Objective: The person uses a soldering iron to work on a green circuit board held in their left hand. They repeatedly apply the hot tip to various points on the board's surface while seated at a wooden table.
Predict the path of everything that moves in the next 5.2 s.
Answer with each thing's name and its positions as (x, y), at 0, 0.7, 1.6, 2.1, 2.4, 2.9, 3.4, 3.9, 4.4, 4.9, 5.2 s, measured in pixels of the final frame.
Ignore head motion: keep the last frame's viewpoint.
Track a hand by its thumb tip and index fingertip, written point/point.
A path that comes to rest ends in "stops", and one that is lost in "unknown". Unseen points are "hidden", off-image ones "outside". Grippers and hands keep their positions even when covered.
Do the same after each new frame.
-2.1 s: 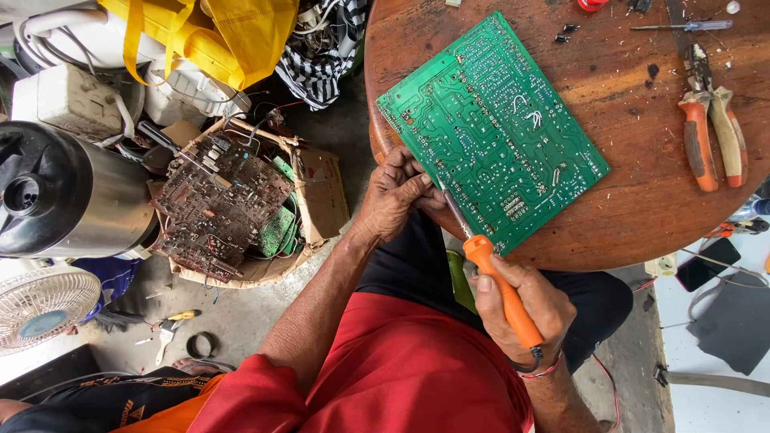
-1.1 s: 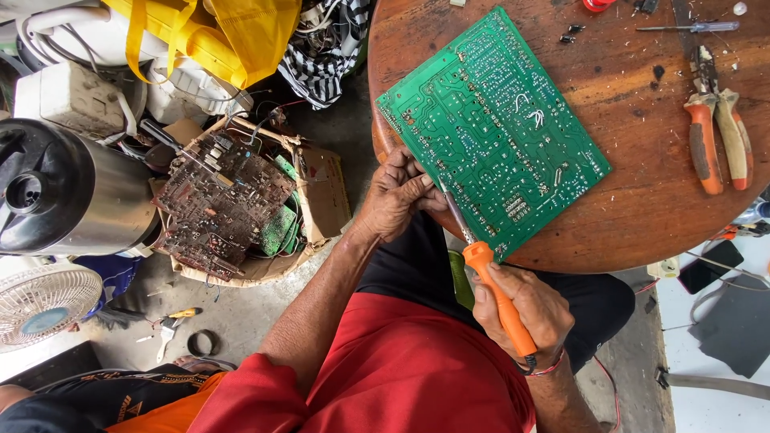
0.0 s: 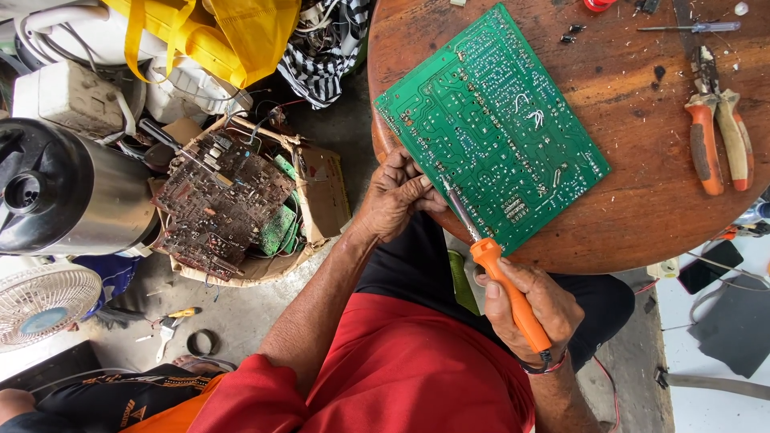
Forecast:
orange-handled soldering iron: (492, 263) (500, 274) (483, 275) (481, 275) (482, 276) (484, 276) (483, 275) (485, 277) (482, 277) (489, 276) (483, 275)
right hand: (493, 281)/(504, 263) (502, 295)/(513, 277) (477, 293)/(493, 279) (473, 294)/(489, 277) (474, 296)/(490, 280) (478, 297)/(492, 279) (481, 296)/(492, 279) (479, 298)/(493, 280) (475, 295)/(488, 281) (483, 296)/(496, 281) (477, 291)/(490, 278)

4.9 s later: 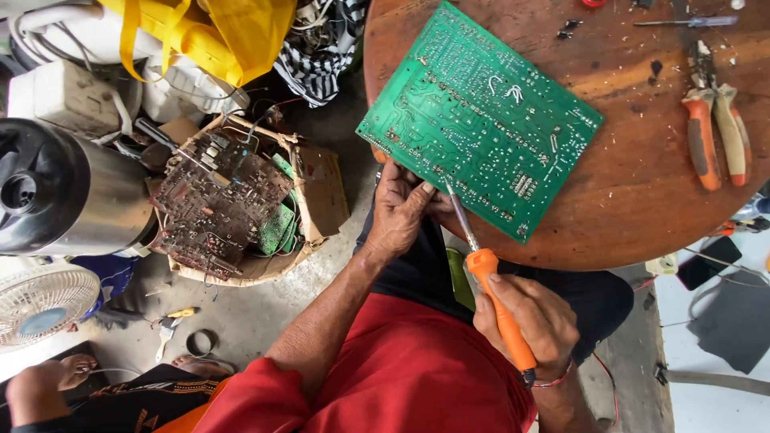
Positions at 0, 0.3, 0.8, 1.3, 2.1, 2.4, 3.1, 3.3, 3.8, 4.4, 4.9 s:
green circuit board: (480, 123) (479, 122) (479, 123) (477, 121) (480, 121) (479, 121) (482, 127) (480, 122) (495, 128) (504, 116) (526, 98)
orange-handled soldering iron: (486, 273) (480, 271) (482, 271) (491, 274) (486, 266) (483, 268) (501, 262) (515, 217) (507, 267) (598, 185) (636, 160)
left hand: (431, 184)/(421, 158) (431, 183)/(420, 156) (431, 184)/(420, 161) (429, 182)/(419, 156) (431, 184)/(417, 149) (432, 184)/(418, 151) (432, 183)/(421, 152) (426, 188)/(419, 150) (460, 185)/(450, 171) (472, 170)/(451, 140) (495, 115)/(496, 91)
right hand: (480, 293)/(493, 278) (474, 287)/(487, 275) (476, 290)/(491, 273) (490, 298)/(502, 277) (482, 284)/(495, 268) (481, 287)/(495, 271) (493, 292)/(503, 273) (486, 248)/(506, 225) (499, 298)/(518, 271) (566, 209)/(583, 202) (602, 184)/(627, 191)

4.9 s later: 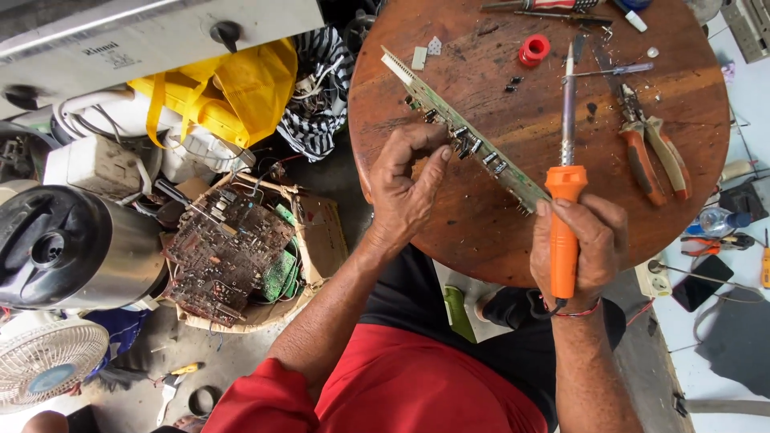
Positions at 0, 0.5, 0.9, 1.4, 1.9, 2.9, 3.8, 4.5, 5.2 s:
green circuit board: (469, 138) (454, 129) (463, 137) (440, 170) (435, 177) stops
orange-handled soldering iron: (565, 180) (509, 208) (501, 223) (470, 264) (457, 242) (451, 229) stops
left hand: (445, 152)/(444, 135) (479, 193)/(441, 117) (486, 186)/(439, 110) (390, 204)/(376, 158) (387, 214)/(370, 167) (376, 207)/(378, 170) stops
right hand: (545, 203)/(561, 205) (482, 229)/(495, 225) (476, 263)/(496, 240) (461, 297)/(482, 275) (456, 255)/(467, 237) (453, 243)/(457, 226) stops

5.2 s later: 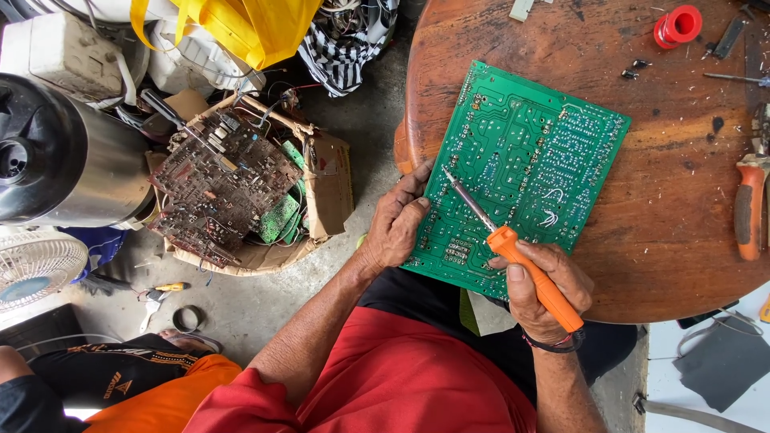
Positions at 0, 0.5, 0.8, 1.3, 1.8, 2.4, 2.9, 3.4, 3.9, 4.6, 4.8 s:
orange-handled soldering iron: (509, 247) (501, 250) (499, 250) (506, 255) (517, 257) (512, 259) (509, 259) (508, 258) (509, 261) (506, 268) (507, 270)
left hand: (427, 199)/(437, 154) (426, 196)/(442, 163) (430, 196)/(446, 164) (429, 198)/(442, 163) (425, 163)/(453, 159) (440, 170)/(456, 166) (437, 168)/(459, 165) (429, 168)/(449, 166) (429, 170)/(452, 168) (426, 182)/(447, 178) (427, 182)/(446, 178)
right hand: (515, 265)/(518, 246) (498, 269)/(506, 249) (497, 271)/(504, 251) (505, 276)/(510, 255) (519, 280)/(525, 256) (515, 282)/(521, 261) (511, 282)/(519, 258) (510, 280)/(516, 257) (510, 283)/(517, 263) (511, 288)/(518, 271) (511, 292)/(517, 275)

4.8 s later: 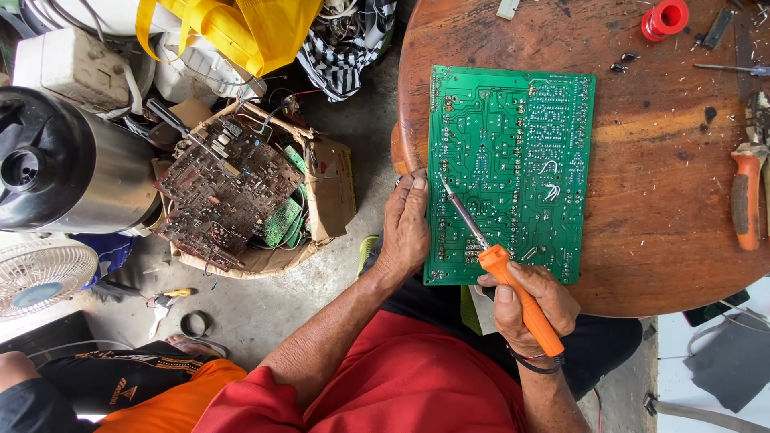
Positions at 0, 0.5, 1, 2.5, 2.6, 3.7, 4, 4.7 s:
green circuit board: (509, 176) (508, 175) (511, 176) (532, 172) (532, 172) (515, 160) (511, 163) (608, 162)
orange-handled soldering iron: (499, 265) (491, 266) (497, 268) (663, 338) (667, 345) (622, 296) (588, 282) (650, 299)
left hand: (419, 180)/(439, 175) (418, 182)/(439, 176) (435, 176)/(448, 174) (629, 83)/(623, 67) (653, 42)/(650, 36) (446, 242)/(448, 235) (434, 244)/(440, 233) (590, 359)/(587, 300)
right hand: (504, 286)/(510, 269) (493, 285)/(504, 271) (500, 289)/(509, 275) (640, 374)/(666, 356) (646, 379)/(668, 362) (549, 310)/(590, 309) (522, 297)/(558, 297) (571, 314)/(613, 325)

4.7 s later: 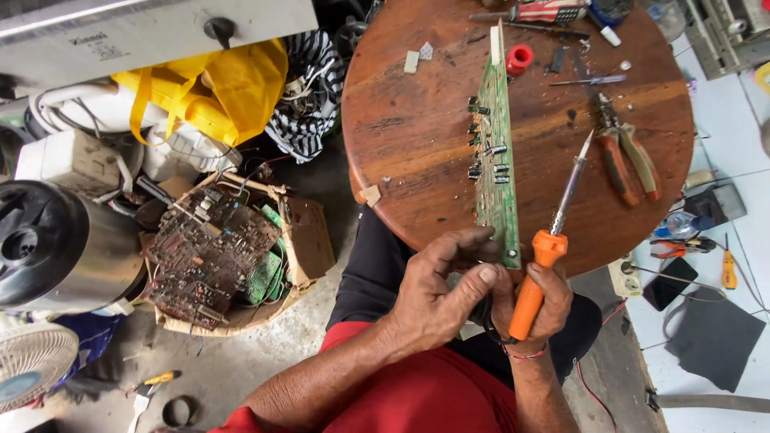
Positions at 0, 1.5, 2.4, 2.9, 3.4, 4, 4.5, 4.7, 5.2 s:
green circuit board: (497, 150) (461, 194) (460, 182) stops
orange-handled soldering iron: (552, 242) (529, 258) (474, 292) (472, 287) (466, 283) (465, 282) (472, 278) stops
left hand: (493, 270)/(488, 234) (411, 222)/(420, 217) (405, 213)/(417, 223) (404, 204)/(408, 216) (403, 205)/(407, 218) (402, 205)/(411, 215) stops
right hand: (502, 271)/(533, 270) (505, 281)/(508, 277) (466, 315)/(475, 299) (472, 305)/(477, 292) (464, 300)/(470, 287) (465, 300)/(469, 286) (479, 296)/(477, 284) (478, 295)/(477, 283) (483, 291)/(480, 279)

